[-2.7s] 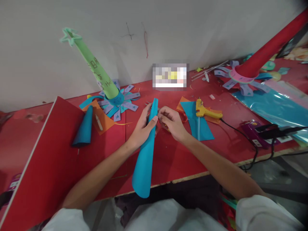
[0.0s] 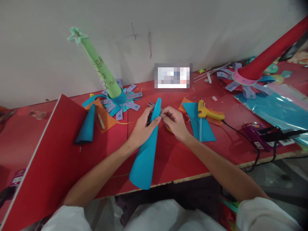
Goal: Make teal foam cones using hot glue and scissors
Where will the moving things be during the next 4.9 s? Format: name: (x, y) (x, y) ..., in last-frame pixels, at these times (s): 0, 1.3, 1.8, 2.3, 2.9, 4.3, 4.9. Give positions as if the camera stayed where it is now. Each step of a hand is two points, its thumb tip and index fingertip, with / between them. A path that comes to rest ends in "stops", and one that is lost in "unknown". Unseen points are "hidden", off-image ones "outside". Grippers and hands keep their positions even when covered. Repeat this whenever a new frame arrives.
teal foam cone: (147, 149) (147, 151) (149, 136) (153, 139) (157, 137) stops
left hand: (162, 116)/(160, 109) (157, 113)/(157, 108) (144, 103)/(145, 102) (144, 102)/(145, 104) (144, 101)/(144, 103) (143, 101)/(143, 106) (144, 101)/(142, 110)
right hand: (160, 114)/(163, 119) (159, 114)/(163, 119) (151, 123)/(145, 123) (150, 127)/(145, 125) (153, 128)/(146, 122) (151, 133)/(146, 122) (151, 127)/(146, 122)

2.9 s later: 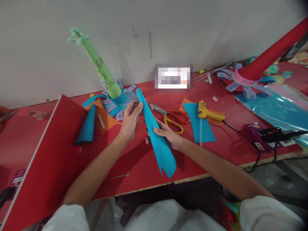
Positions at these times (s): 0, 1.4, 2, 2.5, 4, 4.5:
left hand: (144, 102)/(144, 104) (143, 101)/(143, 106) (144, 101)/(142, 110) (144, 103)/(143, 110) (136, 98)/(149, 104) (137, 100)/(135, 110)

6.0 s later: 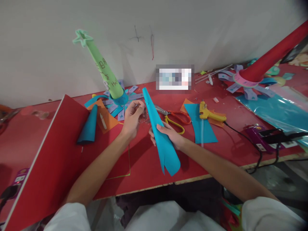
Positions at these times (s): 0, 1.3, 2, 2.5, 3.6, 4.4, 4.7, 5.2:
teal foam cone: (161, 136) (162, 136) (162, 136) (162, 136) (162, 139) (165, 141) stops
left hand: (147, 104)/(142, 107) (149, 106)/(139, 109) (150, 106)/(140, 109) (147, 106)/(140, 107) (145, 104)/(148, 100) (145, 102)/(151, 106) (146, 104)/(151, 106) (148, 105)/(148, 109)
right hand: (156, 125)/(153, 127) (157, 124)/(152, 125) (156, 124)/(152, 125) (157, 124)/(151, 124) (158, 128)/(146, 131) (162, 126)/(149, 129) (161, 127)/(148, 132) (160, 128)/(146, 132)

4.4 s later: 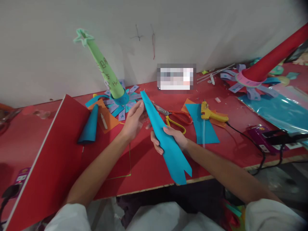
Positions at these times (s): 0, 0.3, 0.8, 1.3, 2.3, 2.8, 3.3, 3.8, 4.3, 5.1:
teal foam cone: (166, 141) (166, 142) (165, 143) (165, 143) (164, 142) (161, 140) (158, 142) (151, 133) (157, 151) (154, 146)
left hand: (146, 102)/(152, 106) (147, 104)/(152, 106) (150, 105)/(149, 109) (151, 105)/(149, 109) (154, 105)/(150, 109) (155, 106)/(154, 106) (154, 107)/(153, 104) (147, 103)/(147, 103) (166, 121)/(163, 118) (165, 128)/(165, 123)
right hand: (163, 126)/(150, 130) (163, 128)/(149, 132) (161, 128)/(147, 132) (161, 129)/(149, 133) (159, 128)/(148, 131) (155, 128)/(148, 123) (154, 134)/(147, 123) (157, 122)/(156, 134) (163, 112)/(159, 112) (159, 118)/(159, 110)

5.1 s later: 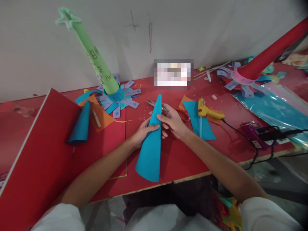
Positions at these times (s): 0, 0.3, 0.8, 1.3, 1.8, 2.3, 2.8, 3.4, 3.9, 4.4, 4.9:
teal foam cone: (151, 144) (153, 141) (153, 138) (151, 136) (149, 134) (150, 135) (149, 135) (150, 136) (150, 136) (149, 136) (147, 135)
yellow hot glue gun: (205, 110) (205, 110) (205, 110) (203, 110) (197, 97) (201, 93) (187, 104) (171, 118) (170, 119) (169, 117) (170, 115)
left hand: (162, 125)/(162, 120) (163, 129)/(164, 120) (162, 128)/(162, 122) (159, 123)/(160, 118) (158, 122)/(157, 120) (158, 122)/(157, 120) (158, 121)/(157, 117) (158, 123)/(158, 117) (159, 123)/(158, 117) (154, 116)/(159, 118) (150, 113)/(158, 118)
right hand: (156, 115)/(156, 107) (160, 110)/(161, 104) (161, 108)/(160, 105) (209, 116)/(207, 110) (202, 101)/(201, 96) (192, 95)/(194, 94) unknown

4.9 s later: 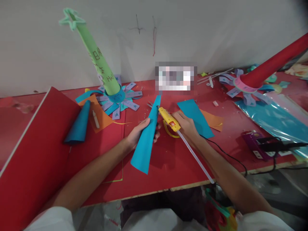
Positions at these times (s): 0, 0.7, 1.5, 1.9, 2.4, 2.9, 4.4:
left hand: (151, 117)/(158, 123) (155, 120)/(157, 120) (156, 124)/(160, 124) (157, 124)/(159, 123) (157, 124)/(160, 125) (157, 124)/(160, 124) (147, 112)/(163, 130)

